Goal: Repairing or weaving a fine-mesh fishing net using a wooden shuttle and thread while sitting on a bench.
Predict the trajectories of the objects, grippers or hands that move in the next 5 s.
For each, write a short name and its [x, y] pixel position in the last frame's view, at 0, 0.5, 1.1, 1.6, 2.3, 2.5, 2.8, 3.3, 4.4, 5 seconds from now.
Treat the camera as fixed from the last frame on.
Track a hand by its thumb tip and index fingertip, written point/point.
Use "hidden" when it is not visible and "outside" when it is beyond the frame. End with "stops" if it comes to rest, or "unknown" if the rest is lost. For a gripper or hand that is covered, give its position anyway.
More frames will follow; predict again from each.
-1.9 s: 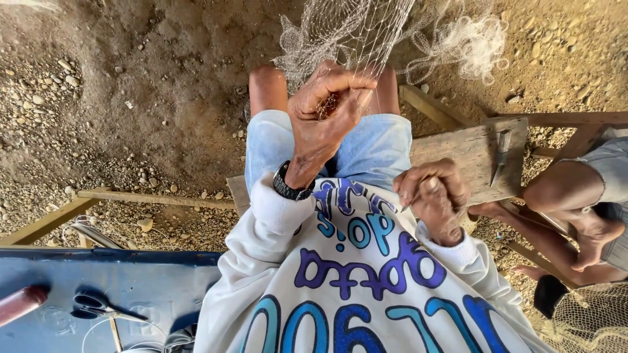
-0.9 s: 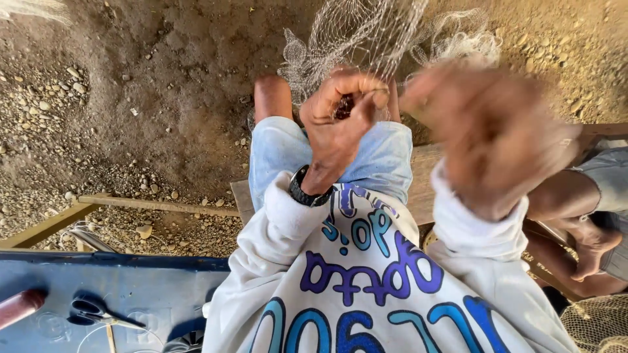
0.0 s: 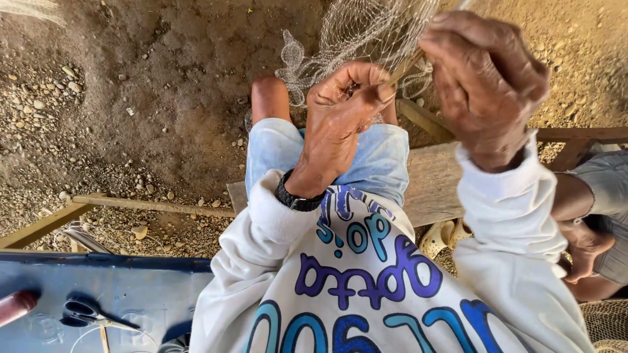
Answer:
white fine-mesh fishing net: [367, 37] [366, 39] [360, 39] [362, 39] [369, 39] [376, 37] [370, 39] [378, 56] [378, 60] [382, 65]
wooden netting shuttle: [422, 51] [428, 58] [411, 57] [498, 84] [454, 98] [379, 262] hidden hidden hidden hidden
left hand: [388, 91]/[387, 92] [392, 97]/[399, 92] [393, 91]/[395, 85] [397, 93]/[399, 87] [395, 89]/[395, 84] [397, 88]/[400, 80] [385, 93]/[386, 82] [383, 103]/[383, 101] [383, 107]/[385, 105] [394, 120]/[403, 113]
right hand: [423, 33]/[424, 33] [432, 63]/[433, 63] [411, 94]/[405, 93] [443, 130]/[440, 124] [412, 150]/[414, 149] [371, 239]/[366, 231] [365, 228]/[350, 221] [385, 198]/[370, 189] [428, 199]/[418, 187] [386, 203]/[385, 177]

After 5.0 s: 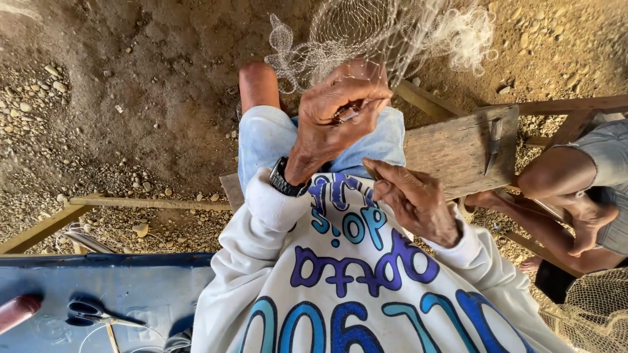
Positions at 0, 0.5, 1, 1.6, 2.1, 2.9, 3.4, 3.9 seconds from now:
white fine-mesh fishing net: [363, 37] [353, 27] [352, 14] [349, 8] [353, 19] [346, 18] [345, 26] [342, 19]
wooden netting shuttle: hidden hidden [397, 56] [389, 153] [390, 145] [392, 135] [474, 22] hidden
left hand: [380, 98]/[388, 89] [368, 93]/[369, 80] [378, 77]/[370, 77] [371, 60]/[371, 61] [379, 75]/[382, 68] [356, 67]/[367, 52] [365, 85]/[366, 75] [370, 80]/[365, 64]
right hand: [377, 187]/[374, 159] [407, 138]/[382, 110] [427, 40]/[417, 43] [401, 197]/[420, 193] [394, 172]/[377, 164] [386, 92]/[387, 94] outside/[559, 1] unknown

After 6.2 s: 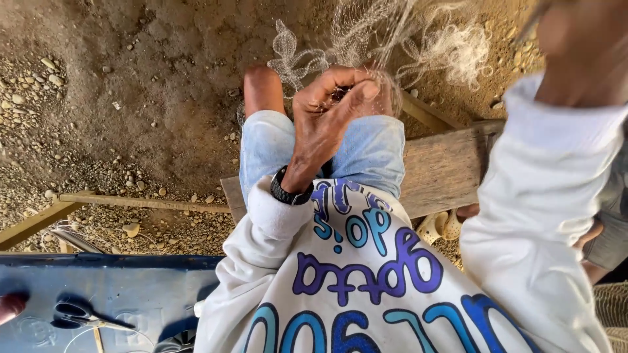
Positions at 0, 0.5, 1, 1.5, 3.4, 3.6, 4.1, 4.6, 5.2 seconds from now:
white fine-mesh fishing net: [363, 37] [350, 22] [334, 25] [324, 31] [309, 38] [312, 30] [370, 27] stops
wooden netting shuttle: [532, 22] [419, 91] [427, 96] [437, 102] [584, 34] [569, 77] [502, 78] [415, 80] [397, 55]
left hand: [369, 84]/[372, 81] [358, 69]/[360, 61] [332, 47]/[338, 39] [329, 63]/[336, 68] [317, 79]/[321, 75] [324, 77]/[331, 71] [384, 97]/[380, 87] [372, 85]/[373, 88] [382, 81]/[384, 86]
right hand: [518, 3]/[492, 13] [375, 77]/[379, 70] [353, 93]/[367, 89] [429, 61]/[405, 45] [600, 29]/outside [598, 36]/[580, 35] [422, 222]/[400, 234] [437, 80]/[435, 75] [434, 65]/[434, 75]

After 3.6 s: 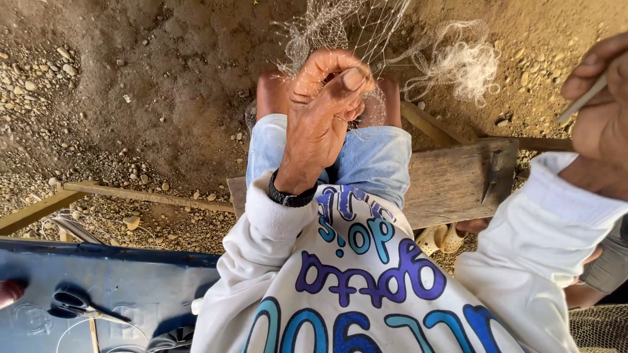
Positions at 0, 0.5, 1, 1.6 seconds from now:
white fine-mesh fishing net: [347, 31] [402, 33] [394, 37] [401, 35]
wooden netting shuttle: [585, 98] [521, 94] [439, 88] [420, 64]
left hand: [355, 77]/[361, 73] [409, 102]/[407, 92] [399, 90]/[398, 93] [411, 86]/[412, 91]
right hand: [616, 60]/[597, 58] [435, 229]/[413, 239] [461, 90]/[459, 85] [457, 76]/[455, 86]

